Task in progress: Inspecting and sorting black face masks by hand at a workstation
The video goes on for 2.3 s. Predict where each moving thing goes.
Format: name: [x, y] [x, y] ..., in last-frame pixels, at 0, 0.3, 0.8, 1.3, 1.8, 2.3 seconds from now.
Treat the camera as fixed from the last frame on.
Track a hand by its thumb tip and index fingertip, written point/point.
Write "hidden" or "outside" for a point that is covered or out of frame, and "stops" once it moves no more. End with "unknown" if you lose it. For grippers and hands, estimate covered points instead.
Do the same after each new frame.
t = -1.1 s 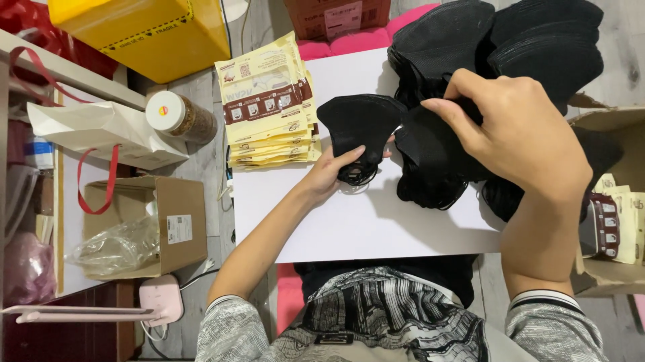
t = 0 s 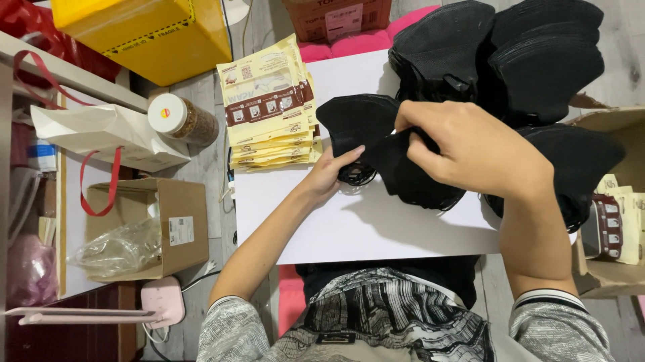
single black face mask: [405, 168] [393, 173] [390, 179] [374, 183] [358, 181] [360, 159]
left hand: [361, 150]/[367, 138] [362, 150]/[368, 141] [364, 150]/[368, 144] [363, 153]/[367, 149] [366, 156]/[375, 147] [365, 166]/[380, 154]
right hand: [416, 140]/[408, 139] [405, 152]/[391, 149] [393, 160]/[379, 160] [382, 167]/[392, 163] [375, 172]/[371, 164] [378, 142]/[395, 138]

